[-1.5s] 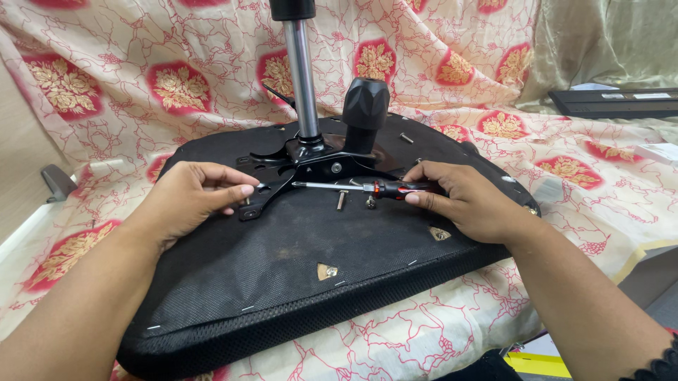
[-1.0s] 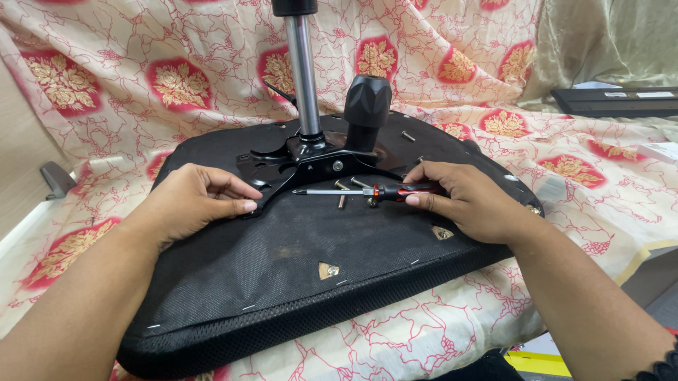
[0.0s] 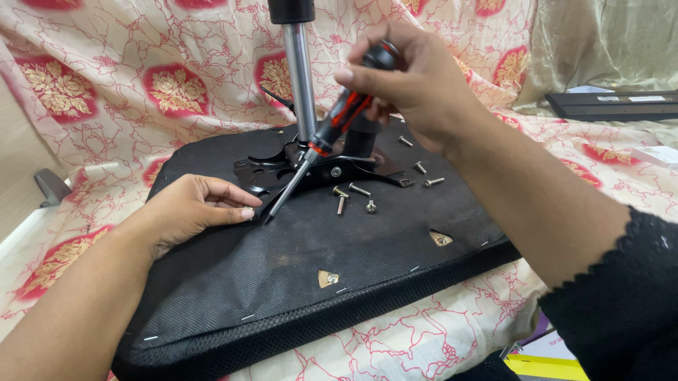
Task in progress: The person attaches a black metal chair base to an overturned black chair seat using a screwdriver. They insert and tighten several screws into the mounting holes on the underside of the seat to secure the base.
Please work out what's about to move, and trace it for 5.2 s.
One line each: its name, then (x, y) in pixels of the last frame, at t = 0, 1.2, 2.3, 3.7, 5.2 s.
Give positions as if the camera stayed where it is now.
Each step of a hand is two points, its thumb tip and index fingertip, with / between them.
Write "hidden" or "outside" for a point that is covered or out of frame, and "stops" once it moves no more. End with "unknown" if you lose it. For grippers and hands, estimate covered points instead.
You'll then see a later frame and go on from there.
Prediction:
black and red screwdriver: (333, 129) (267, 114) (252, 115) (243, 123) (245, 119)
left hand: (248, 216)/(257, 206) (247, 221)/(256, 214) (251, 219)/(257, 215) (258, 209)/(257, 209) (258, 199)/(260, 203)
right hand: (348, 75)/(361, 67) (261, 41)/(263, 37) (221, 94)/(248, 28) (220, 96)/(238, 32) (238, 69)/(244, 19)

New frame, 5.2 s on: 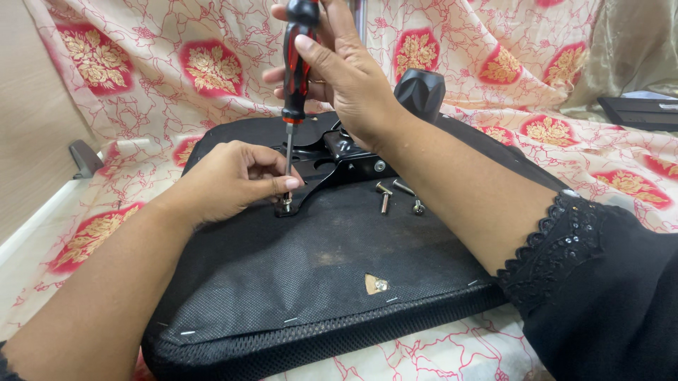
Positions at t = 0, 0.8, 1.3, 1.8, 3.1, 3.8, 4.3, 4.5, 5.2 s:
right hand: (296, 41)/outside (273, 76)/outside (272, 75)/outside (277, 62)/outside (275, 73)/outside (295, 50)/outside (296, 39)/outside (286, 53)/outside (308, 40)/outside

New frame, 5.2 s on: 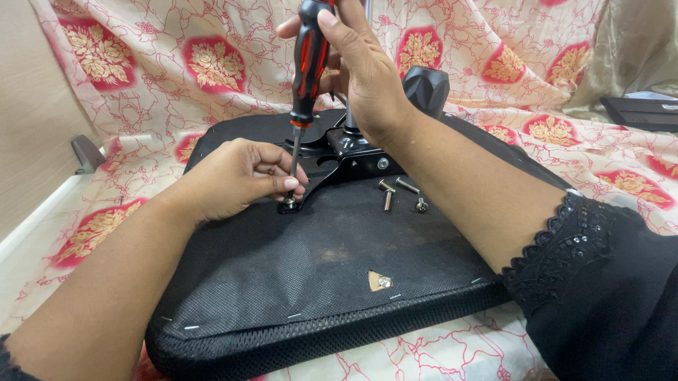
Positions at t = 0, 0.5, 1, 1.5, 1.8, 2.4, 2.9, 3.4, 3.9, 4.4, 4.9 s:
left hand: (294, 182)/(301, 182) (296, 186)/(301, 185) (295, 189)/(299, 191) (297, 194)/(303, 194) (296, 196)/(302, 193) (297, 191)/(301, 191) (295, 192)/(300, 193) (296, 193)/(301, 193) (295, 194)/(301, 198) (298, 193)/(298, 195) (298, 189)/(298, 189)
right hand: (314, 36)/outside (324, 32)/(309, 17) (317, 32)/outside (322, 25)/outside (307, 31)/(323, 1) (296, 44)/outside (298, 45)/outside (300, 44)/outside (316, 32)/outside (313, 36)/outside (313, 49)/outside

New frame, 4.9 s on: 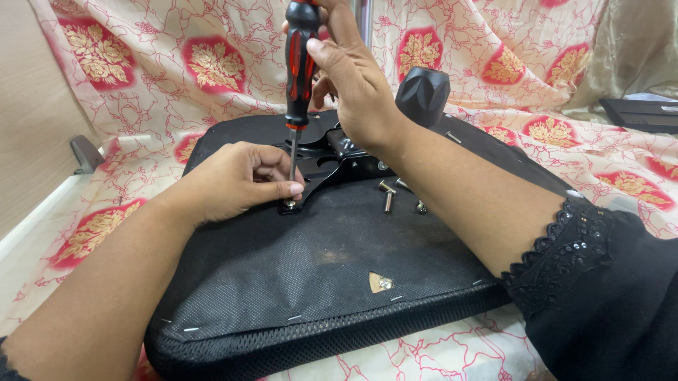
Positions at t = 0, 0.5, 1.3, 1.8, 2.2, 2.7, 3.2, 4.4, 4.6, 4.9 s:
left hand: (298, 190)/(298, 190) (291, 186)/(299, 184) (297, 189)/(301, 191) (301, 186)/(294, 182) (292, 177)/(298, 178) (297, 179)/(299, 175) (295, 171)/(304, 178) (302, 181)/(296, 180) (297, 176)/(294, 182) (293, 167)/(307, 162)
right hand: (314, 50)/(313, 0) (309, 46)/outside (289, 63)/outside (289, 68)/outside (291, 75)/(305, 4) (293, 57)/outside (291, 70)/outside (292, 56)/outside (298, 47)/outside (297, 57)/outside

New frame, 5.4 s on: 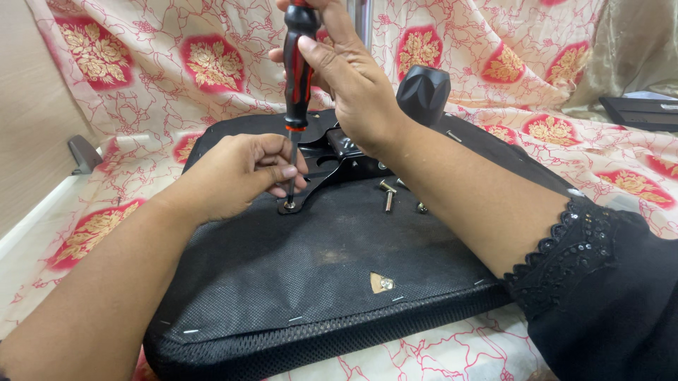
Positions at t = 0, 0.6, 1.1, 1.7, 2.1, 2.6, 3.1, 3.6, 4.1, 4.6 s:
black and red screwdriver: (297, 102) (290, 101) (297, 101) (295, 103) (297, 103) (289, 104) (307, 104) (312, 106) (333, 81) (363, 142)
left hand: (294, 170)/(301, 174) (298, 188)/(300, 182) (296, 183)/(304, 168) (295, 179)/(299, 174) (298, 179)/(294, 178) (294, 179)/(299, 182) (297, 180)/(305, 173) (296, 182)/(302, 180) (298, 173)/(295, 179) (293, 182)/(292, 181)
right hand: (303, 50)/outside (297, 57)/outside (292, 69)/outside (277, 83)/outside (287, 59)/outside (292, 61)/(283, 0) (290, 62)/(311, 7) (294, 48)/(329, 4) (333, 9)/(342, 9) (301, 135)/(273, 117)

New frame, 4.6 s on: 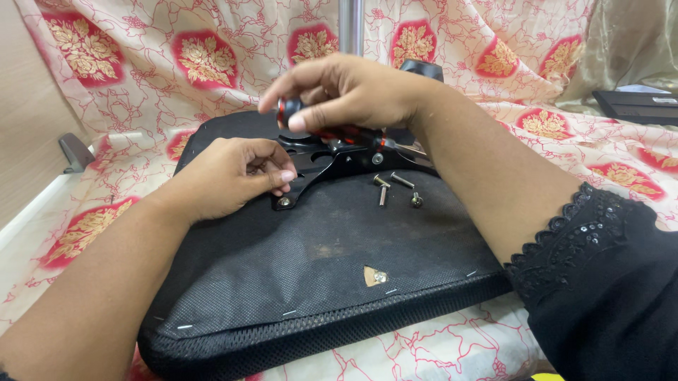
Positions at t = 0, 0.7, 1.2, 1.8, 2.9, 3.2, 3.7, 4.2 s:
black and red screwdriver: (358, 137) (439, 151) (406, 156) (303, 150) (288, 167) (285, 177) stops
silver screw: (416, 199) (416, 199) (396, 193) (286, 177) (267, 171) (259, 150) (272, 137) hidden
left hand: (288, 178)/(286, 177) (255, 152)/(263, 155) (241, 140)/(251, 142) (281, 170)/(289, 169) (265, 169)/(269, 164) (258, 148)/(255, 137) (272, 132)/(267, 121) (274, 140)/(268, 127)
right hand: (295, 129)/(266, 112) (412, 198)/(413, 182) (400, 198)/(397, 192) (289, 177)/(291, 160) (282, 193)/(281, 167) (282, 202)/(280, 184) (281, 207)/(279, 191) (280, 206)/(277, 191)

